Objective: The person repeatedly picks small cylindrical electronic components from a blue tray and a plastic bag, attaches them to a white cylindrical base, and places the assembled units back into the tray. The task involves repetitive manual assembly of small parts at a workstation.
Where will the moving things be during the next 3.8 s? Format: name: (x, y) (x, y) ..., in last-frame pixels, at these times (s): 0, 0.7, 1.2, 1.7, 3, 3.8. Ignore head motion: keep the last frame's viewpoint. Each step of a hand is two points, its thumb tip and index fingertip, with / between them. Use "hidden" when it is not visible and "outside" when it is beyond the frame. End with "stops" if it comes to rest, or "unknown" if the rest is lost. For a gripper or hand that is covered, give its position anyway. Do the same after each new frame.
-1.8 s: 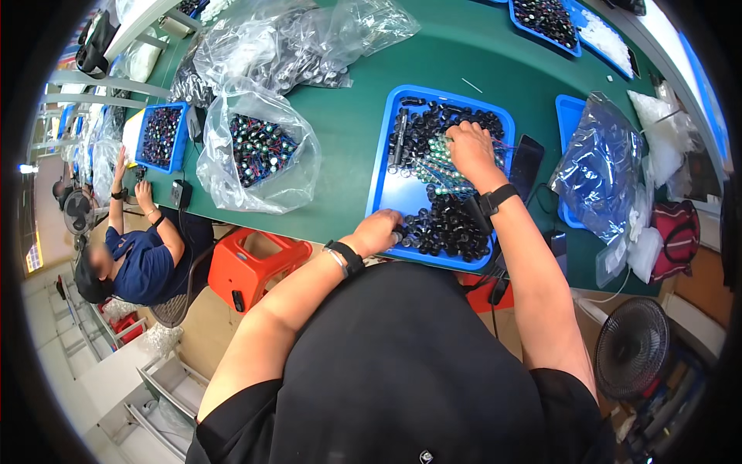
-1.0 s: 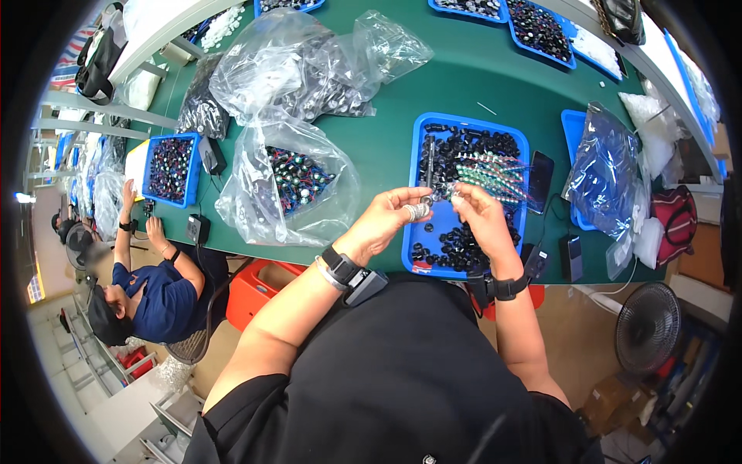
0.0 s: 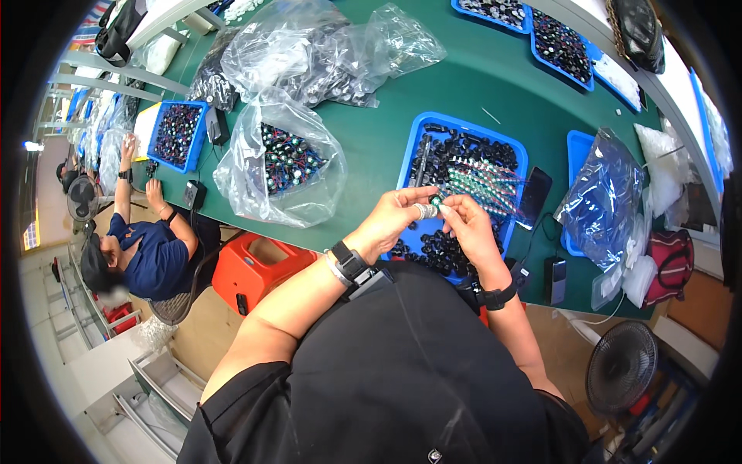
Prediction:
black plastic cap: (434, 200) (425, 200) (429, 196) (335, 166) hidden hidden
left hand: (427, 210)/(435, 191) (426, 203)/(429, 191) (427, 195)/(427, 187) (333, 170)/(334, 161) (424, 216)/(431, 197) (428, 212)/(430, 209)
right hand: (443, 209)/(443, 208) (438, 208)/(438, 207) (437, 207)/(436, 202) (445, 215)/(443, 211) (444, 210)/(440, 204) (433, 220)/(432, 217)

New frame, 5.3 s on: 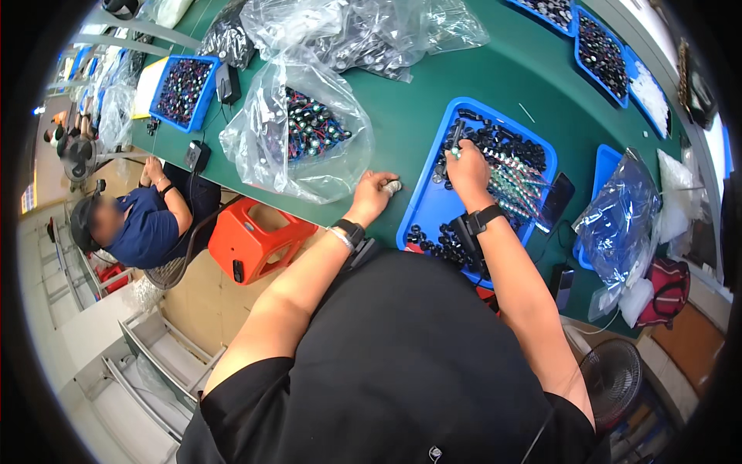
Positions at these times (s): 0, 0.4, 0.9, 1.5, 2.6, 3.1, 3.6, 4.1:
utility knife: (456, 142) (429, 162) (403, 193) (397, 191) (453, 158) stops
strip of wired green circuit boards: (456, 152) (444, 175) (414, 204) hidden (438, 188) (442, 197) (472, 190) (484, 208)
black plastic cap: (398, 182) (392, 183) (391, 184) (393, 183) (432, 187) (436, 194) (323, 121) hidden
left hand: (396, 188)/(395, 181) (379, 188)/(383, 170) (386, 194)/(393, 175) (391, 190)/(392, 175) (431, 202)/(433, 180) (434, 207)/(439, 189) (340, 144)/(324, 123) (428, 198)/(439, 186)
right hand: (449, 154)/(460, 150) (431, 170)/(436, 167) (408, 199)/(409, 187) (402, 203)/(402, 194) (446, 180)/(436, 178) (441, 191)/(437, 190) (478, 188)/(471, 183) (484, 213)/(476, 205)

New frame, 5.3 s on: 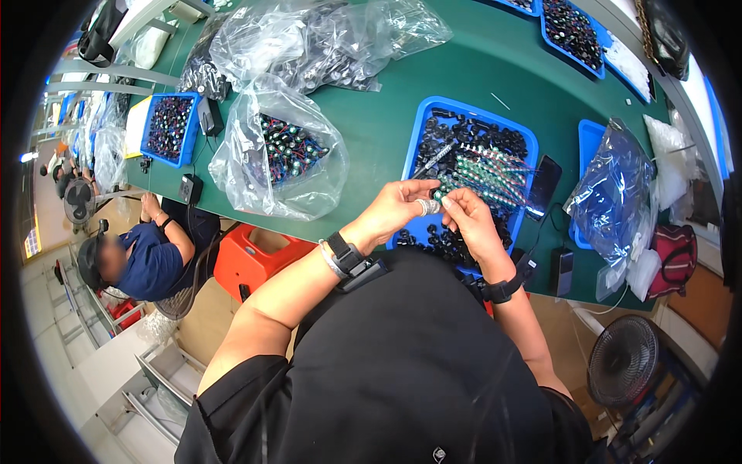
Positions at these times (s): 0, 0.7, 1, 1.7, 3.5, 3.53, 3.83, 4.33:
strip of wired green circuit boards: (442, 197) (432, 201) (453, 198) (465, 208) (442, 197) (441, 198) (443, 202) (447, 204)
black plastic cap: (435, 194) (425, 180) (337, 142) hidden hidden hidden hidden hidden
left hand: (433, 206)/(436, 185) (421, 181)/(420, 173) (332, 144)/(334, 137) (279, 155)/(265, 134) (434, 208)/(439, 188) (434, 208)/(439, 188) (433, 202)/(434, 191) (379, 156)/(378, 151)
right hand: (446, 201)/(444, 203) (435, 205)/(434, 206) (456, 201)/(452, 201) (469, 210)/(466, 208) (447, 202)/(445, 199) (446, 203)/(445, 199) (443, 204)/(440, 202) (450, 207)/(445, 203)

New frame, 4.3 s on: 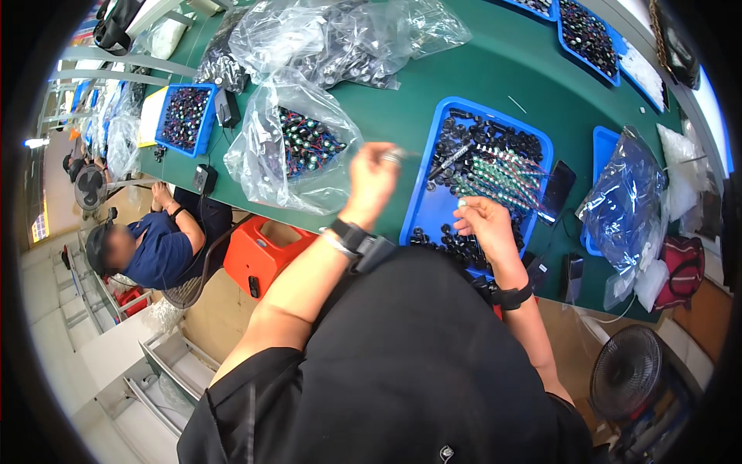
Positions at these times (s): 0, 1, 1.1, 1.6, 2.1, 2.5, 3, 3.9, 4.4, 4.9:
strip of wired green circuit boards: (461, 204) (477, 216) (477, 219) (463, 203) (463, 199) (463, 201) (459, 206) (466, 212) stops
black plastic cap: hidden hidden hidden (453, 203) (457, 197) (458, 200) (454, 204) (311, 144) hidden hidden
left hand: (396, 153)/(395, 149) (437, 234)/(448, 224) (437, 231)/(451, 221) (451, 215)/(459, 198) (451, 209)/(462, 190) (449, 213)/(463, 193) (451, 208)/(455, 199) (310, 147)/(310, 140) (349, 154)/(351, 129) (437, 216)/(439, 207)
right hand: (464, 207)/(460, 203) (479, 219)/(475, 214) (479, 221)/(474, 216) (467, 207)/(462, 201) (468, 204)/(466, 200) (468, 203)/(467, 198) (460, 210)/(456, 207) (469, 213)/(465, 210) (473, 219)/(469, 212) (472, 221)/(468, 214)

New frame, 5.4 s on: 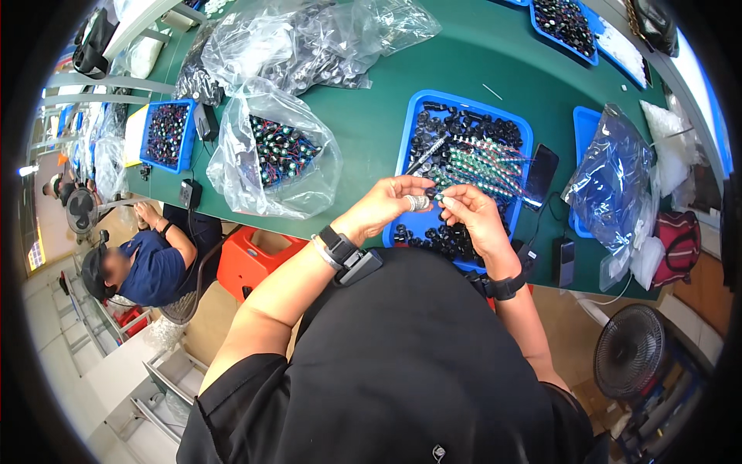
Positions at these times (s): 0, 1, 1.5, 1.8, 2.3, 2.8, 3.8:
strip of wired green circuit boards: (439, 196) (438, 201) (439, 203) (436, 203) (463, 201) (459, 202) (447, 197)
left hand: (425, 203)/(431, 186) (421, 207)/(437, 192) (428, 203)/(432, 192) (425, 198)/(426, 186) (282, 145)/(281, 138) (379, 178)/(385, 161) (427, 201)/(434, 189)
right hand: (448, 199)/(443, 195) (443, 202)/(442, 198) (440, 203)/(439, 201) (436, 202)/(433, 201) (468, 199)/(466, 196) (463, 204)/(460, 201) (453, 198)/(449, 194)

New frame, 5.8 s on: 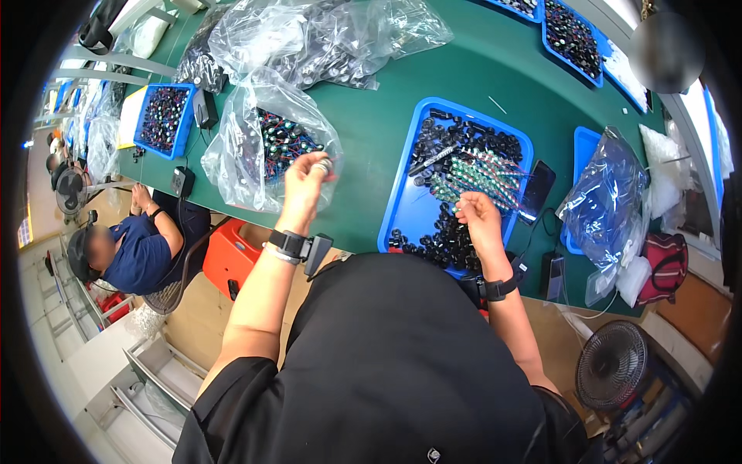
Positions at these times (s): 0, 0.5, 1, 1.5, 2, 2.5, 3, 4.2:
strip of wired green circuit boards: hidden hidden hidden hidden hidden (439, 176) (456, 182) (445, 198)
left hand: (323, 164)/(327, 156) (334, 159)/(334, 144) (409, 246)/(413, 239) (403, 225)/(410, 217) (408, 214)/(424, 193) (412, 212)/(425, 198) (423, 208)/(427, 196) (432, 210)/(435, 190)
right hand: (462, 201)/(461, 197) (450, 190)/(450, 186) (457, 243)/(465, 224) (435, 231)/(450, 201) (443, 188)/(445, 182) (442, 183)/(443, 181) (458, 181)/(462, 175) (452, 204)/(444, 203)

